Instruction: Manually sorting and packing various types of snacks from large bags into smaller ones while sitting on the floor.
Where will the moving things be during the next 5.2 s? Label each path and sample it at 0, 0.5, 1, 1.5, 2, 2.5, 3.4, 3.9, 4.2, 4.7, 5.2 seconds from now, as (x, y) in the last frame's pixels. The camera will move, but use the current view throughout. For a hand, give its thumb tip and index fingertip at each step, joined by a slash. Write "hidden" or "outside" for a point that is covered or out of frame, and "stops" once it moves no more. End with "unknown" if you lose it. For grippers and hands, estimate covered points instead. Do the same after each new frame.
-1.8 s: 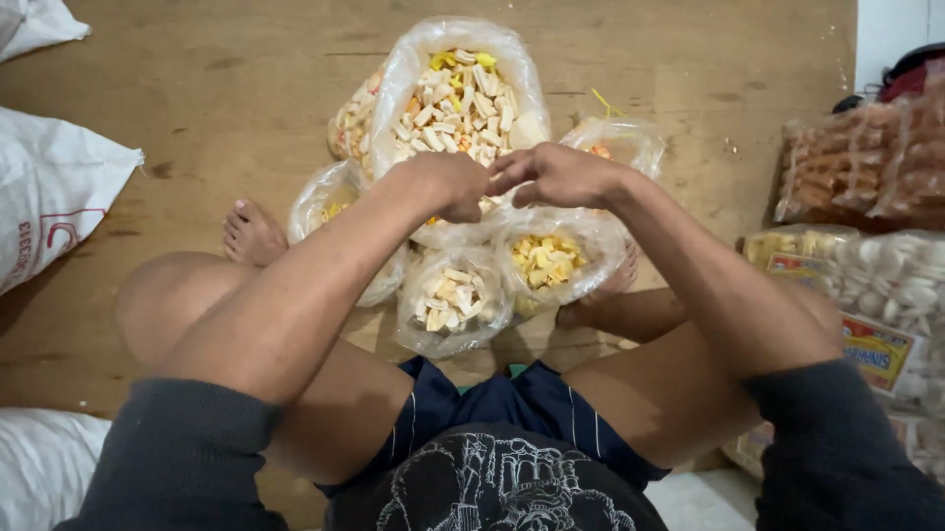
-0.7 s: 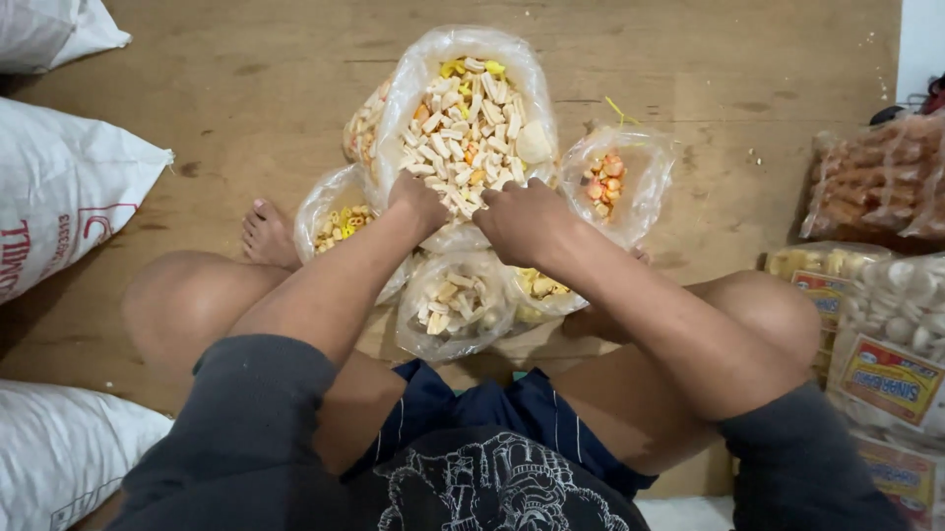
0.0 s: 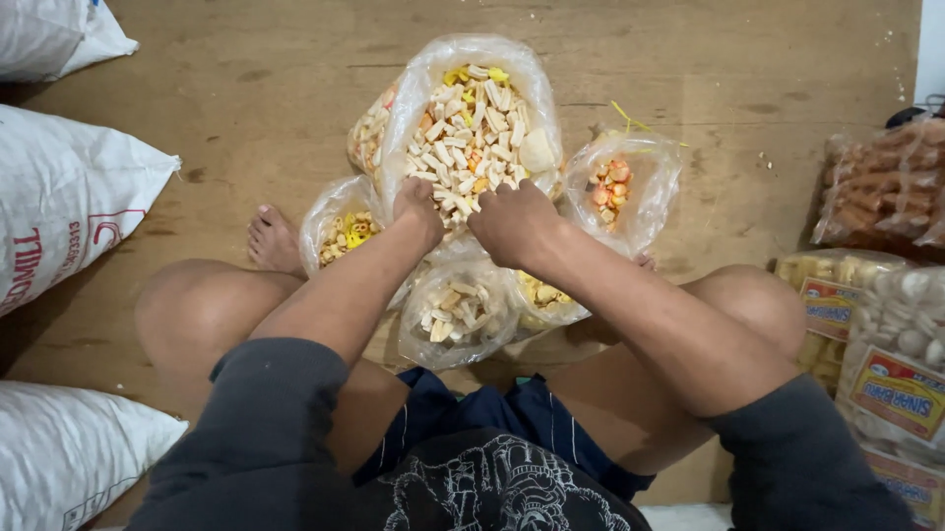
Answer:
left hand: (432, 225)/(426, 226) (435, 230)/(440, 227) (472, 191)/(466, 196) (488, 152)/(490, 170) (496, 172)/(488, 173) (412, 172)/(424, 146) (431, 177)/(431, 168) (412, 184)/(420, 181) (431, 176)/(431, 173) (428, 175)/(430, 175) (431, 172)/(430, 156)
right hand: (502, 237)/(489, 228) (496, 250)/(487, 245) (510, 213)/(497, 211) (514, 198)/(465, 183) (528, 241)/(510, 237) (525, 259)/(518, 257) (462, 204)/(462, 197) (486, 247)/(473, 233) (466, 223)/(455, 218) (441, 231)/(440, 225) (470, 207)/(479, 201)

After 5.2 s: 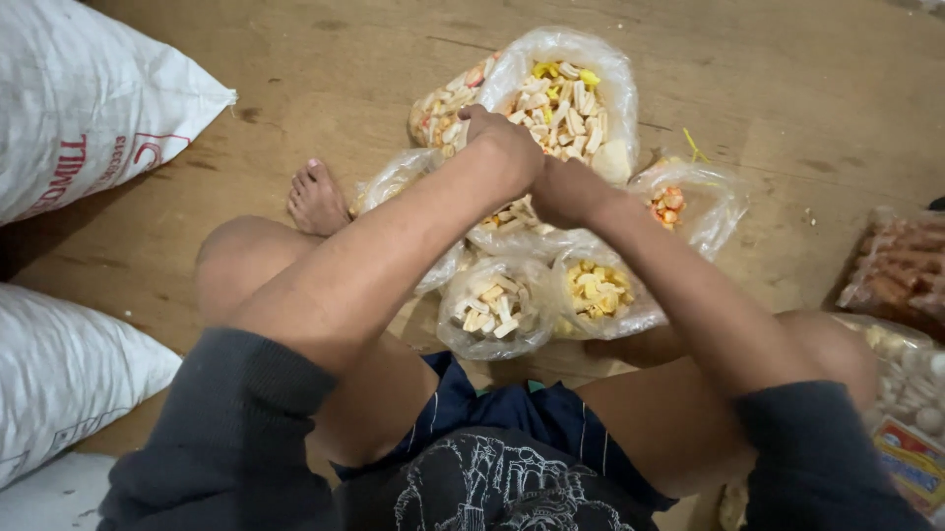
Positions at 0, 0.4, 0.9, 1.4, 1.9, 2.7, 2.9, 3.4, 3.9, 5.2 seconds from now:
left hand: (519, 169)/(516, 152) (634, 211)/(637, 188) (643, 219)/(685, 201) (543, 169)/(542, 161) (512, 163)/(518, 166) (489, 168)/(496, 169) (493, 167)/(498, 170) (533, 202)/(536, 193) (519, 178)/(532, 167) (514, 193)/(535, 152)
right hand: (527, 209)/(537, 204) (622, 202)/(623, 193) (746, 209)/(734, 198) (608, 210)/(596, 200) (554, 189)/(553, 175) (554, 173)/(559, 175) (558, 169)/(559, 170) (569, 196)/(572, 199) (593, 254)/(592, 239) (541, 165)/(537, 147)

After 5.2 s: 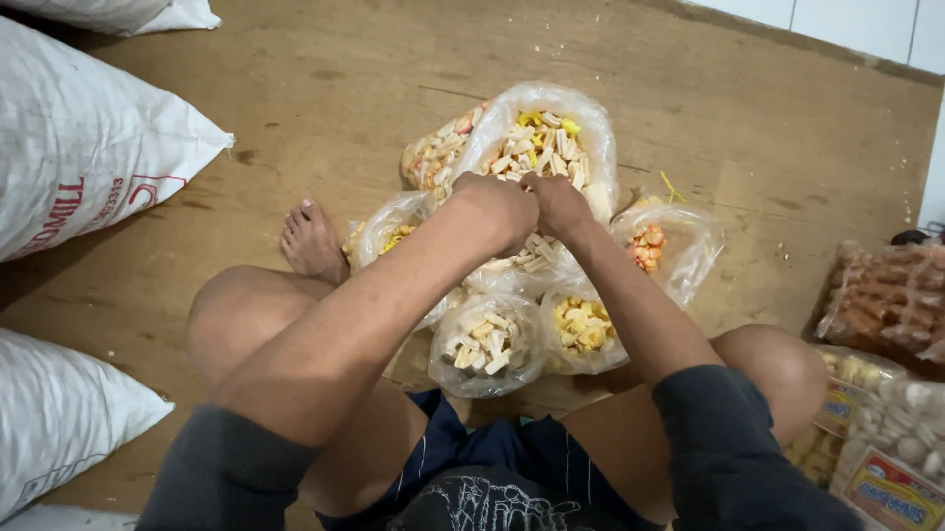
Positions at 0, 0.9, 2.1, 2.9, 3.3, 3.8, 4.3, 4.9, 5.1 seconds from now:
left hand: (502, 235)/(522, 196) (492, 229)/(515, 193) (605, 301)/(626, 273) (642, 199)/(655, 181) (542, 243)/(549, 222) (493, 186)/(492, 193) (507, 190)/(504, 201) (500, 189)/(499, 196) (504, 188)/(499, 194)
right hand: (528, 207)/(523, 190) (526, 212)/(521, 195) (685, 289)/(683, 274) (583, 236)/(572, 220) (499, 239)/(479, 218) (455, 250)/(437, 230) (474, 274)/(462, 250) (472, 241)/(465, 213) (468, 235)/(463, 207)

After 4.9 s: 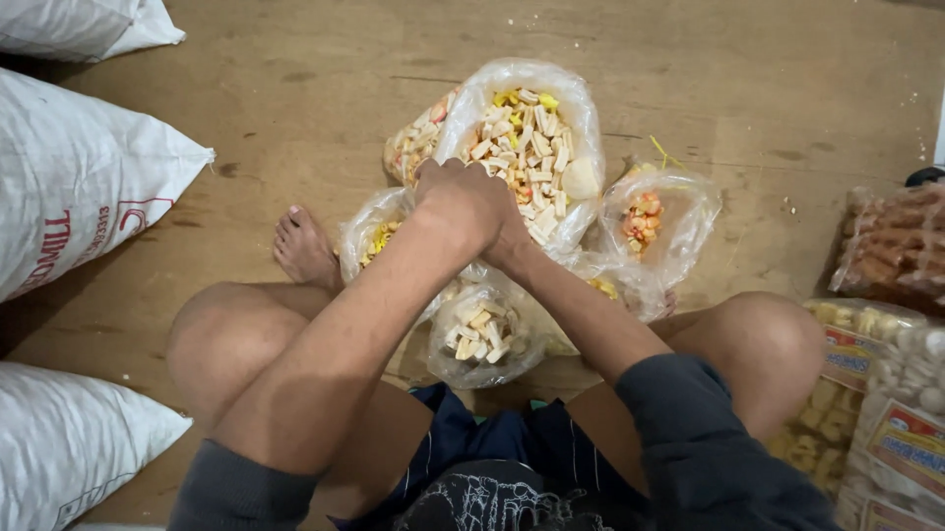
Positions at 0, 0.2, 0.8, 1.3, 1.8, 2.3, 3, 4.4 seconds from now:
left hand: (486, 201)/(487, 206) (490, 200)/(487, 204) (499, 224)/(489, 212) (515, 216)/(507, 214) (464, 223)/(450, 227) (479, 209)/(470, 217) (473, 213)/(473, 209) (459, 220)/(450, 224)
right hand: (468, 249)/(459, 221) (463, 244)/(456, 215) (502, 219)/(493, 202) (518, 191)/(500, 190) (475, 229)/(479, 215) (466, 236)/(468, 229) (465, 230)/(467, 216) (535, 196)/(532, 178)

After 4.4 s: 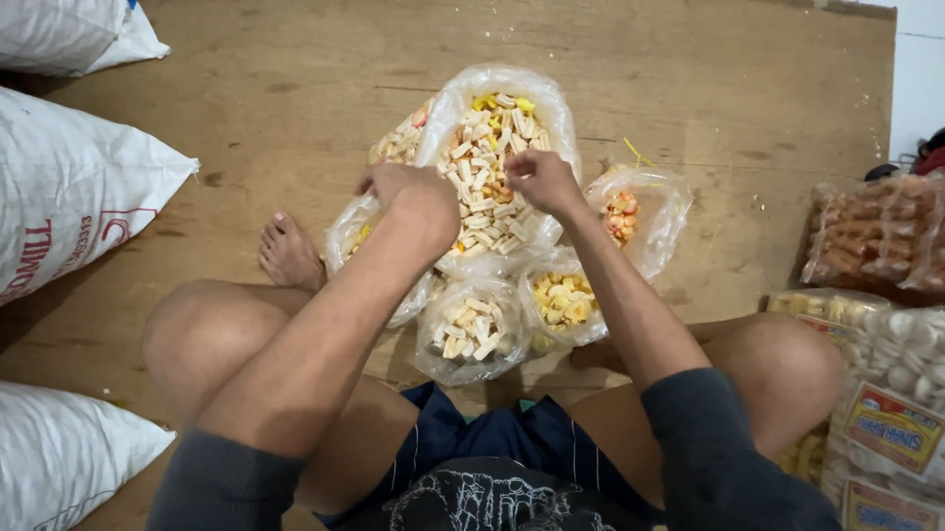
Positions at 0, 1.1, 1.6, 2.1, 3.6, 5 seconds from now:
small orange snack piece: hidden hidden hidden (639, 205) (613, 202) hidden
left hand: (428, 203)/(420, 210) (515, 212)/(514, 205) (497, 213)/(497, 212) (474, 215)/(477, 207) (574, 223)/(610, 195) (495, 236)/(498, 225)
right hand: (504, 186)/(501, 169) (534, 167)/(530, 151) (636, 207)/(646, 188) (625, 212)/(629, 189) (617, 212)/(614, 205) (521, 241)/(527, 230)

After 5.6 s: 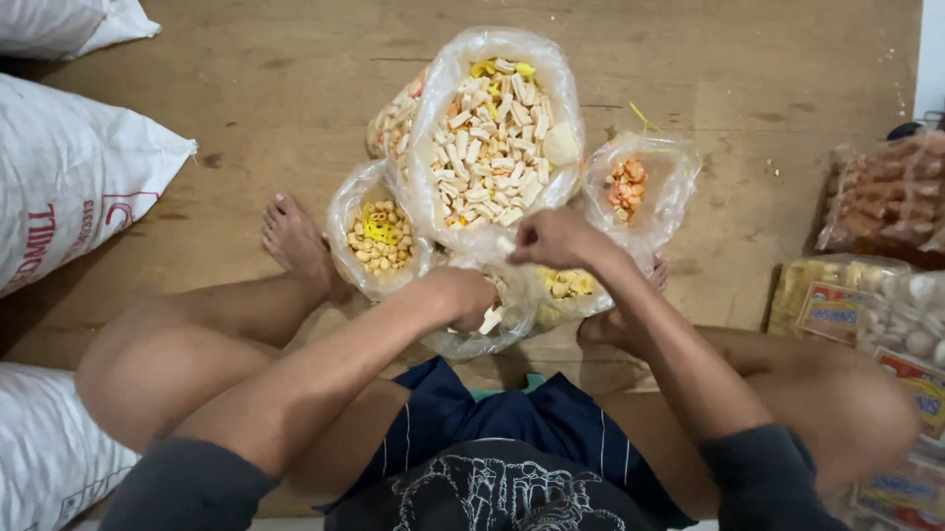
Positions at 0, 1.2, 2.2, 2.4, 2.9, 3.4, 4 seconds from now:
left hand: (472, 323)/(474, 315) (463, 284)/(471, 266) (450, 198)/(455, 203) stops
right hand: (507, 267)/(519, 259) (507, 299)/(495, 277) (510, 183)/(506, 174) (512, 176)/(512, 177) (507, 155)/(495, 142) (461, 140)/(459, 113) (471, 142)/(466, 127)

